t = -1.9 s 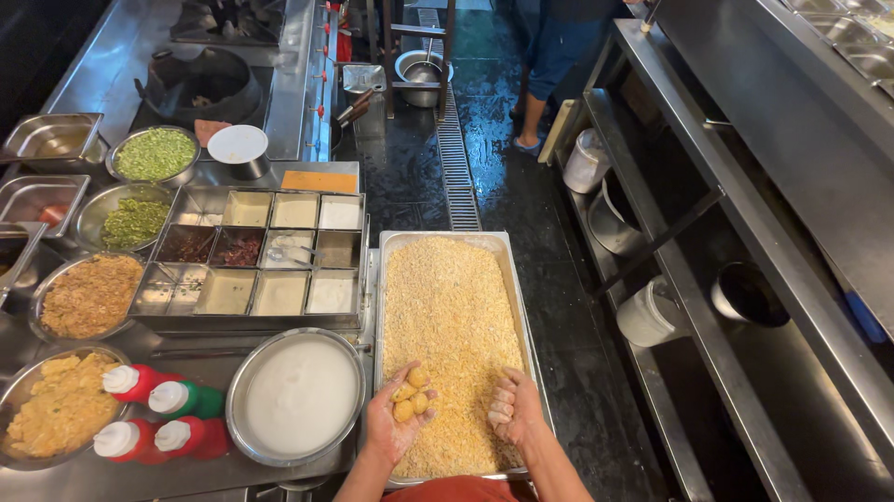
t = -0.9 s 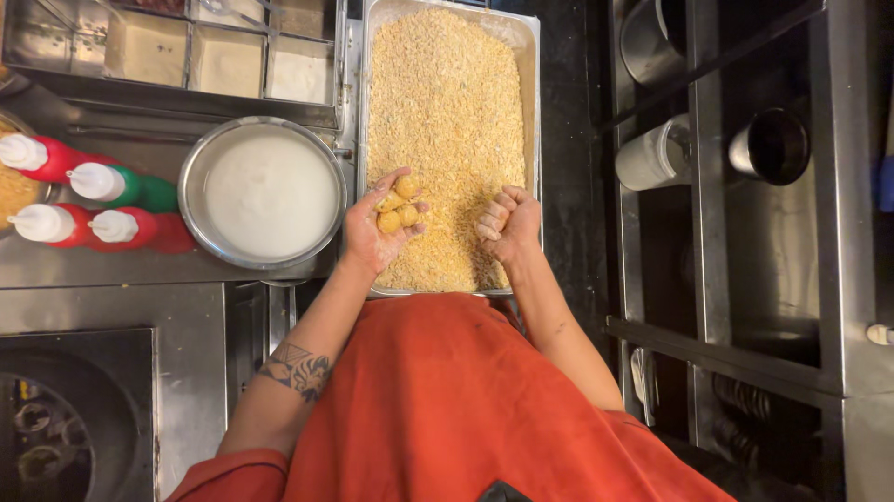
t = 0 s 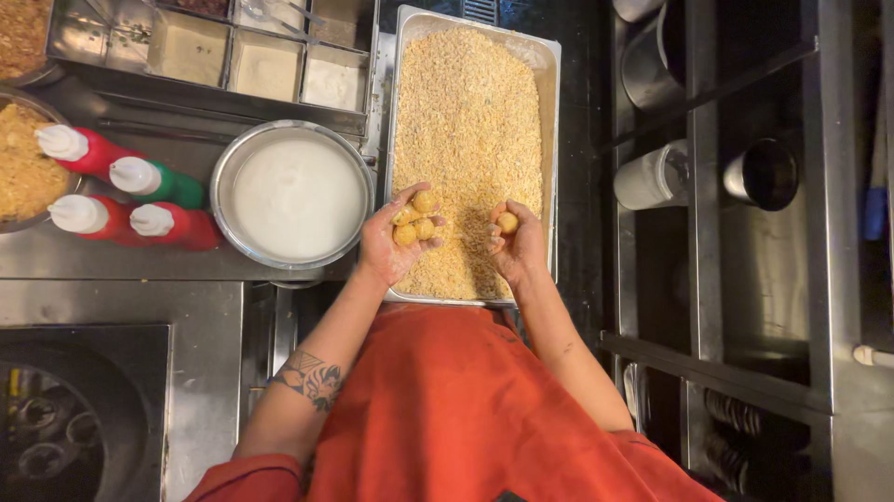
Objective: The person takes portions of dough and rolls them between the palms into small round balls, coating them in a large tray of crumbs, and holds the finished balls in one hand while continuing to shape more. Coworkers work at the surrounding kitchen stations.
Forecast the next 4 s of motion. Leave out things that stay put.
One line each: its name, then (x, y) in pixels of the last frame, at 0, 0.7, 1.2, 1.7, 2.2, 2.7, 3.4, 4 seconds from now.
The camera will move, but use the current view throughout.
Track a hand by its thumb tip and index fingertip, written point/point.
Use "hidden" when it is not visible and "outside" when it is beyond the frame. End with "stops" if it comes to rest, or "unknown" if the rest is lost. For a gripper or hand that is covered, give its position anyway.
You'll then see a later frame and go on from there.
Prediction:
bunch of yellow dough balls: (415, 223) (396, 235) (419, 232) (425, 212) (421, 201) (411, 208) (406, 207) (407, 214)
crumb-coated dough ball: (507, 222) (505, 249) (529, 218) hidden hidden hidden (465, 214) (501, 235)
left hand: (399, 195)/(428, 180) (381, 206)/(418, 197) (409, 203)/(441, 193) (408, 190)/(432, 175) (412, 183)/(425, 161) (409, 191)/(419, 166) (403, 191)/(413, 166) (404, 198)/(416, 175)
right hand: (511, 198)/(503, 206) (525, 202)/(522, 230) (550, 159)/(542, 190) (485, 191)/(476, 184) (462, 221)/(463, 208) (422, 240)/(430, 246) (487, 191)/(475, 198) (514, 202)/(514, 222)

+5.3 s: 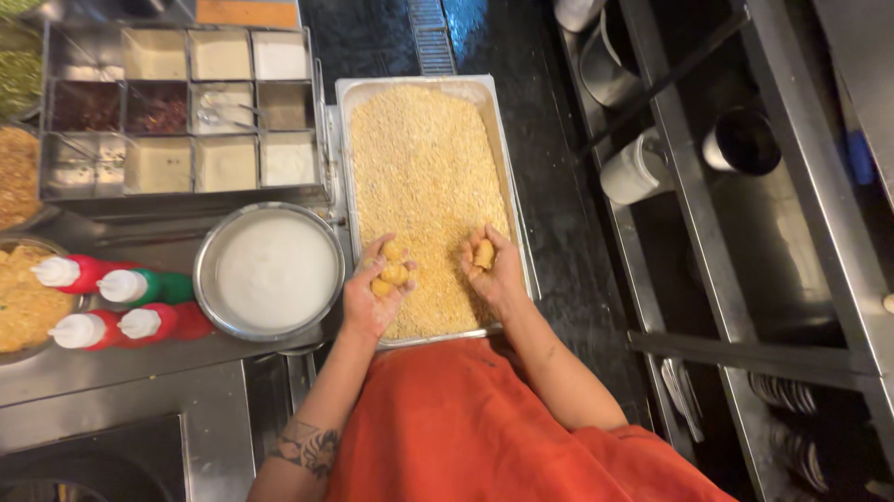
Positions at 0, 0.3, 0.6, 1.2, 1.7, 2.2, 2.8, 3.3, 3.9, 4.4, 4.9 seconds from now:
crumb-coated dough ball: (483, 254) (488, 265) (474, 254) hidden hidden (465, 255) (483, 264) (468, 254) (477, 236) (462, 242) (484, 252)
right hand: (488, 217)/(480, 227) (495, 229)/(499, 251) (476, 237)/(467, 237) (428, 281)/(416, 268) (446, 263)/(443, 258) (474, 228)/(475, 242) (486, 230)/(491, 250) (473, 232)/(467, 239) (471, 215)/(468, 228) (464, 225)/(449, 233) (474, 206)/(474, 228)

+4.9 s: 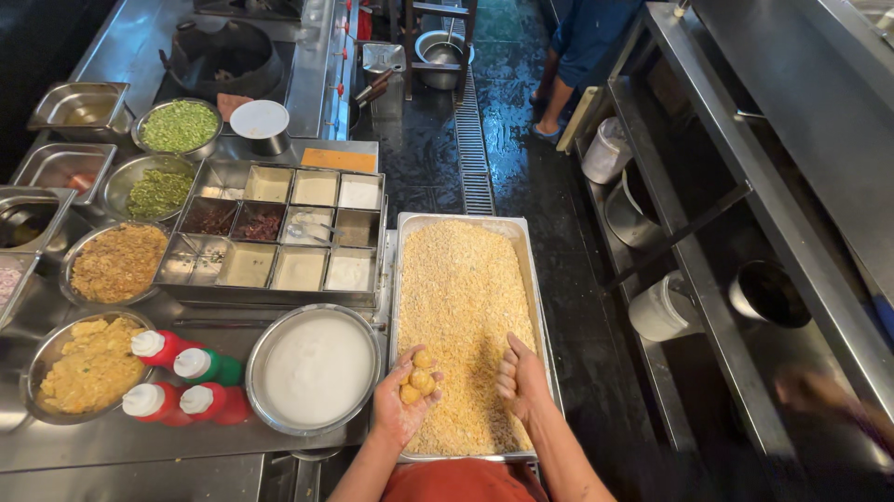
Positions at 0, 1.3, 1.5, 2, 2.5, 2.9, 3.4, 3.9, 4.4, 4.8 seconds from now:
crumb-coated dough ball: (514, 375) (491, 365) (505, 367) (508, 367) (503, 362) (511, 369) (510, 374) (510, 380) (503, 378) (506, 366)
right hand: (507, 330)/(506, 350) (505, 344)/(492, 353) (508, 344)/(501, 350) (504, 347)/(492, 352) (508, 347)/(498, 349) (510, 345)/(502, 350) (509, 342)/(501, 351) (505, 335)/(509, 358) (492, 348)/(497, 357) (507, 343)/(494, 355)

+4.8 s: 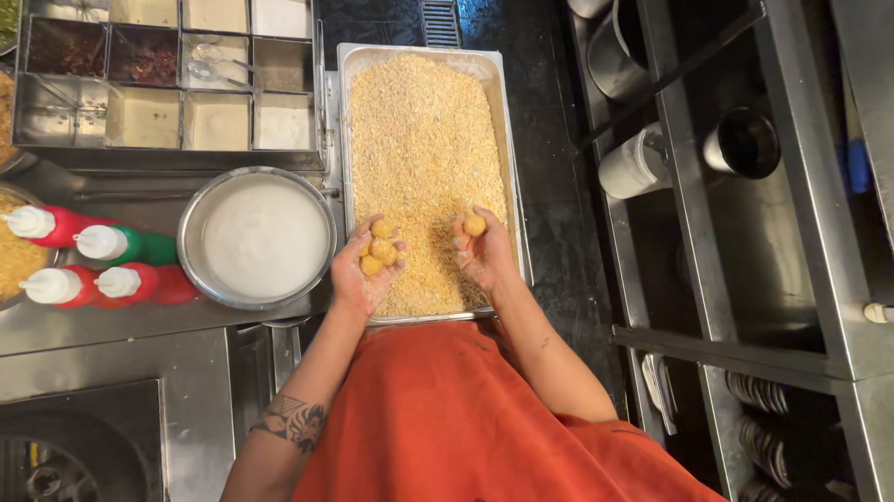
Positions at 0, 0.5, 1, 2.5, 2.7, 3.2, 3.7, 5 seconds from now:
left hand: (365, 230)/(381, 209) (367, 232)/(383, 213) (367, 232)/(382, 213) (375, 217)/(404, 214) (367, 213)/(396, 207) (343, 223)/(371, 214) (352, 221)/(380, 213) (354, 222)/(379, 213)
right hand: (475, 201)/(461, 214) (472, 205)/(468, 221) (477, 205)/(467, 217) (413, 278)/(415, 252) (413, 290)/(415, 272) (418, 252)/(426, 257) (469, 198)/(457, 214) (464, 211)/(450, 220)

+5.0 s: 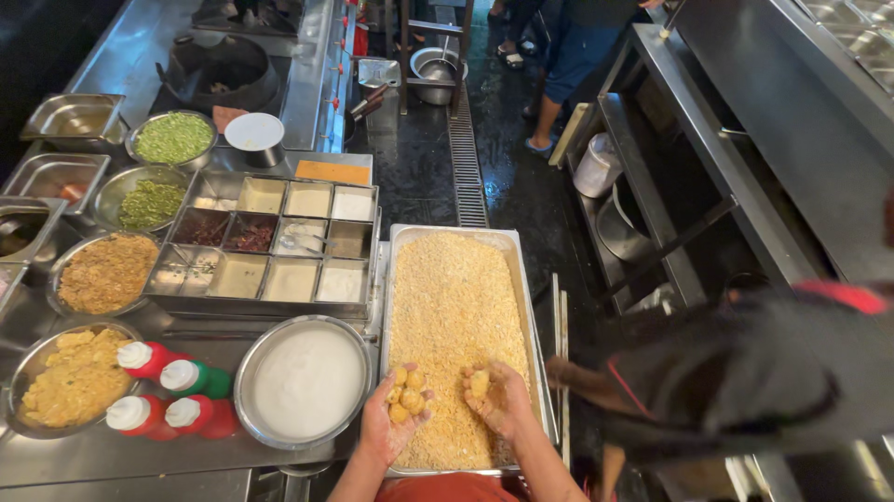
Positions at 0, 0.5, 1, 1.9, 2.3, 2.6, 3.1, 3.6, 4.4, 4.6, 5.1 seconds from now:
bunch of yellow dough balls: (405, 395) (407, 396) (406, 394) (411, 391) (410, 365) (409, 310) (420, 331) (416, 359) (405, 372) stops
crumb-coated dough ball: (479, 382) (499, 397) (494, 381) (480, 383) hidden hidden hidden (496, 386) (483, 390) (486, 387) (496, 399)
left hand: (394, 368)/(416, 360) (395, 371)/(417, 365) (393, 370)/(416, 362) (399, 360)/(423, 353) (398, 339)/(421, 332) (393, 291)/(415, 281) (403, 310)/(427, 300) (400, 336)/(422, 326) (389, 348)/(412, 338) stops
right hand: (493, 361)/(480, 369) (499, 361)/(507, 383) (492, 358)/(486, 363) (485, 367)/(476, 366) (467, 379)/(467, 366) (448, 408)/(444, 385) (471, 395)/(469, 392) (500, 359)/(497, 379) (488, 365)/(490, 383) (481, 367)/(474, 379) (493, 367)/(493, 384)

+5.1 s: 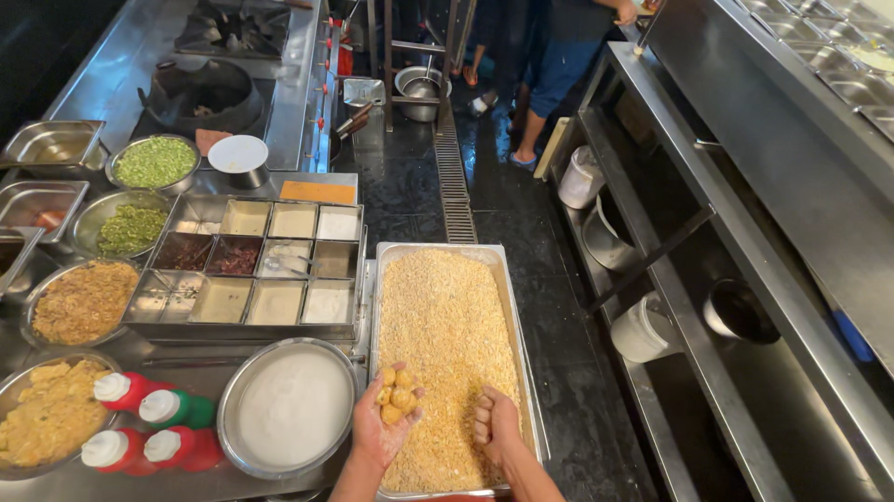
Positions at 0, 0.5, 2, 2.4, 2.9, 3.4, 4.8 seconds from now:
crumb-coated dough ball: (489, 416) (493, 412) (495, 409) (484, 406) (484, 402) (483, 389) (495, 413)
right hand: (485, 383)/(486, 400) (486, 375)/(496, 398) (491, 376)/(497, 395) (489, 374)/(486, 388) (484, 380)/(472, 388) (485, 373)/(471, 382) (496, 376)/(485, 384)

